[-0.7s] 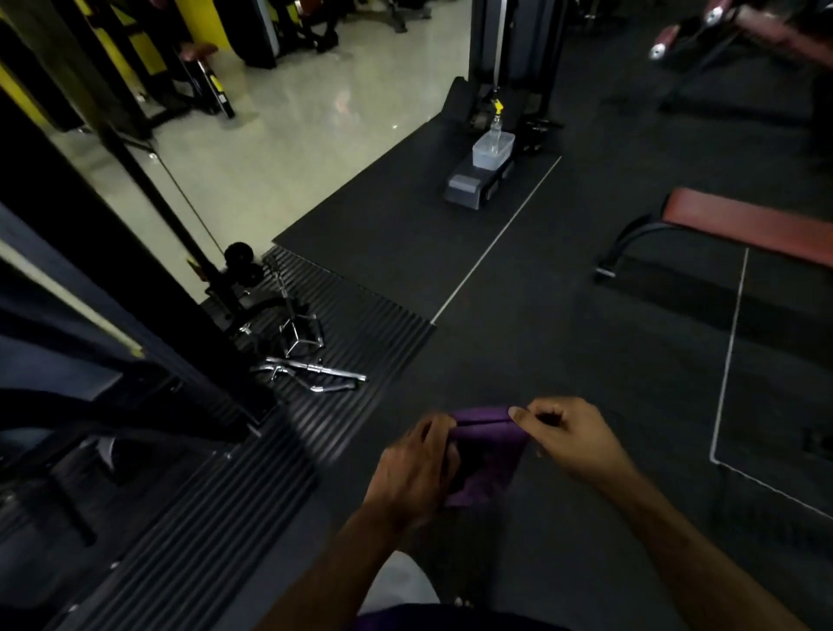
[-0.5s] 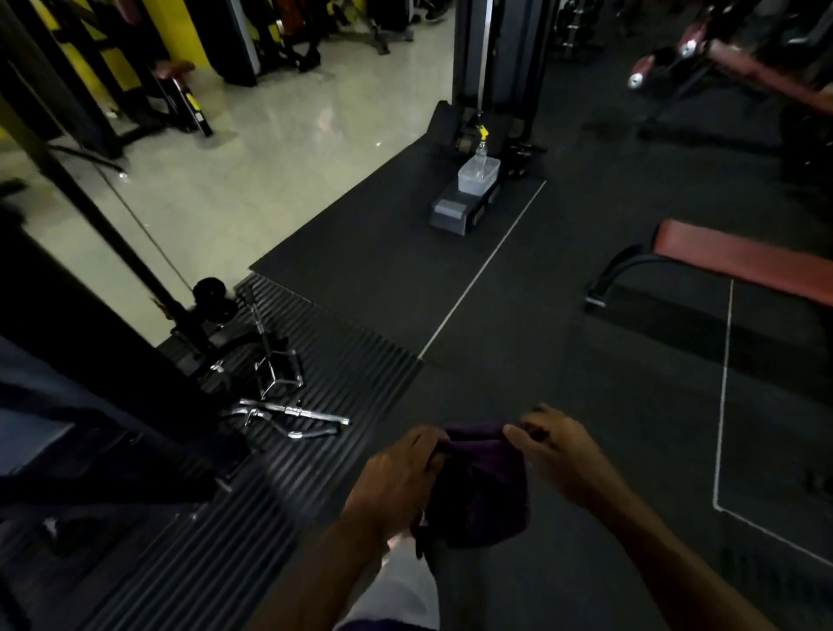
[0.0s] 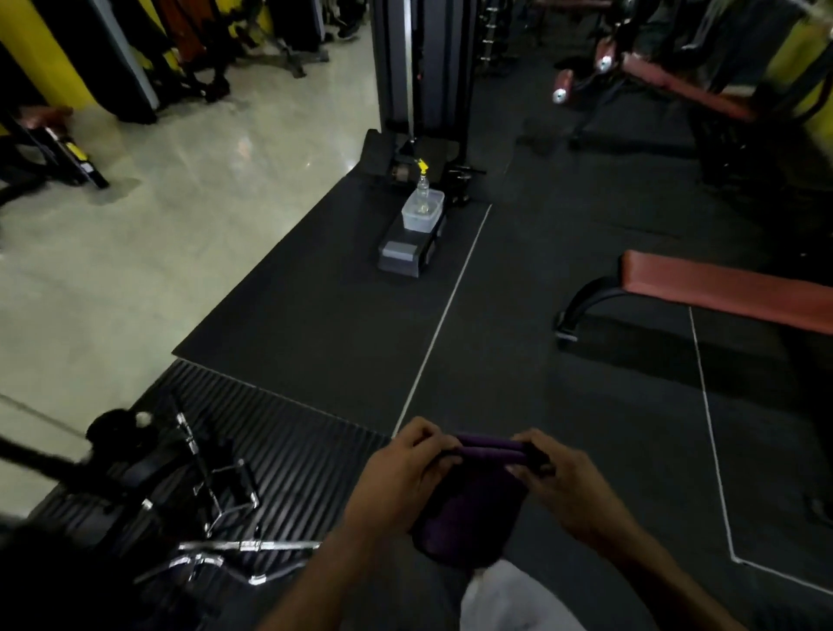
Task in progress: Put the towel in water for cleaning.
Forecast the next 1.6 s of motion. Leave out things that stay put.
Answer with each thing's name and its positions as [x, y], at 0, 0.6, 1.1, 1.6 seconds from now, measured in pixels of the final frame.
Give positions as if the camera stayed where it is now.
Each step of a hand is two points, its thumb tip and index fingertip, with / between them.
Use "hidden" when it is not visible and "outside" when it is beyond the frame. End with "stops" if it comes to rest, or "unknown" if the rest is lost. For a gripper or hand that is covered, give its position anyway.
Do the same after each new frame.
purple towel: [472, 497] [470, 240] [433, 161] [429, 144]
left hand: [457, 448]/[456, 441] [454, 211]/[455, 215] [412, 155]/[414, 147] [410, 141]/[410, 142]
right hand: [508, 462]/[504, 451] [465, 230]/[467, 220] [450, 169]/[450, 162] [443, 145]/[442, 142]

